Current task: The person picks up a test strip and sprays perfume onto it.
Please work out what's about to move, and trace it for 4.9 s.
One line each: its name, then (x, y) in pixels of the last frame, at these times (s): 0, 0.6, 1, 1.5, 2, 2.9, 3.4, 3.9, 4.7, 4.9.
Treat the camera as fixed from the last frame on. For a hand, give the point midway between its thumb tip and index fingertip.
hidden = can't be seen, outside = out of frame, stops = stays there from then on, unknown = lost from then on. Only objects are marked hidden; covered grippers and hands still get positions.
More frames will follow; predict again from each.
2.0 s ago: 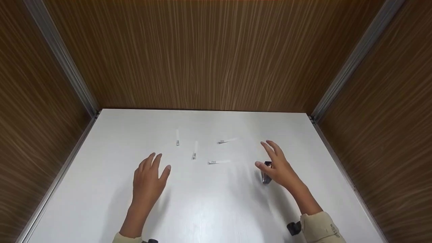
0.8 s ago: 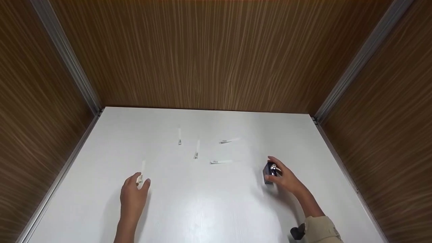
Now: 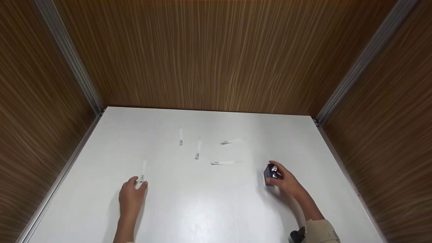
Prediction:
white paper test strip: (143, 172) (143, 171) (143, 171) (146, 167) (146, 167) (146, 167) (149, 167) (152, 168) (164, 170) (167, 171)
left hand: (145, 178) (145, 176) (145, 176) (143, 177) (143, 177) (144, 178) (148, 178) (152, 178) (163, 180) (166, 180)
right hand: (271, 169) (272, 169) (271, 169) (272, 169) (272, 169) (278, 162) (281, 159) (282, 159) (273, 161) (271, 163)

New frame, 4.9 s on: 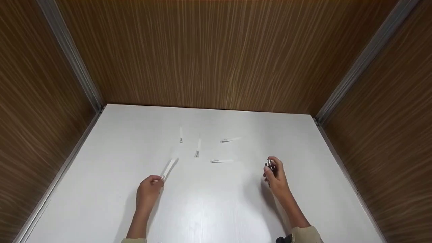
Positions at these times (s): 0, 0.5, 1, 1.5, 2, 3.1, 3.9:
dark perfume bottle: (271, 168) (264, 171) (256, 174) (250, 174) (246, 176) (241, 177) (244, 176)
white paper test strip: (167, 168) (177, 171) (188, 173) (197, 177) (207, 180) (222, 179) (219, 180)
left hand: (166, 178) (176, 179) (187, 181) (196, 184) (204, 188) (217, 189) (214, 189)
right hand: (271, 161) (264, 163) (254, 166) (248, 167) (244, 168) (239, 170) (242, 168)

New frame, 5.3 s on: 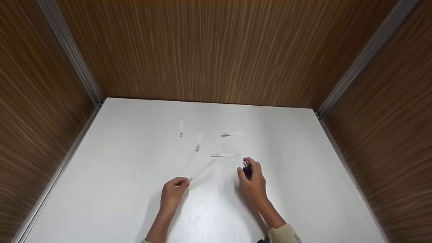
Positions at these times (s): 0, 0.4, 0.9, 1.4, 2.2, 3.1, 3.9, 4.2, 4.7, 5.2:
white paper test strip: (200, 171) (186, 168) (174, 172) (162, 172) (157, 173) (157, 177) stops
left hand: (193, 179) (187, 179) (174, 181) (162, 184) (159, 185) (154, 183) (170, 159) (176, 154) (185, 146) (187, 138)

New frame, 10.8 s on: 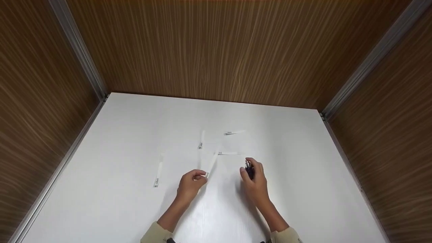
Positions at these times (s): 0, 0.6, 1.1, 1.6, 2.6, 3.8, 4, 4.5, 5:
white paper test strip: hidden (218, 172) (221, 173) (221, 173) (204, 171) (177, 166) (179, 167) stops

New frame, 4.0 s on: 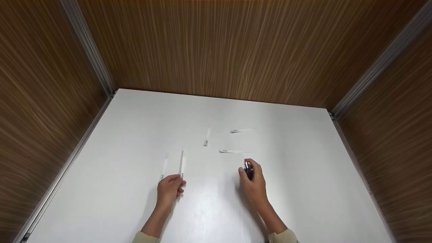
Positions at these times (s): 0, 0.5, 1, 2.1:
dark perfume bottle: (248, 171) (250, 171) (251, 172) (258, 172)
left hand: (185, 176) (185, 177) (184, 176) (204, 155)
right hand: (246, 162) (247, 163) (248, 163) (255, 163)

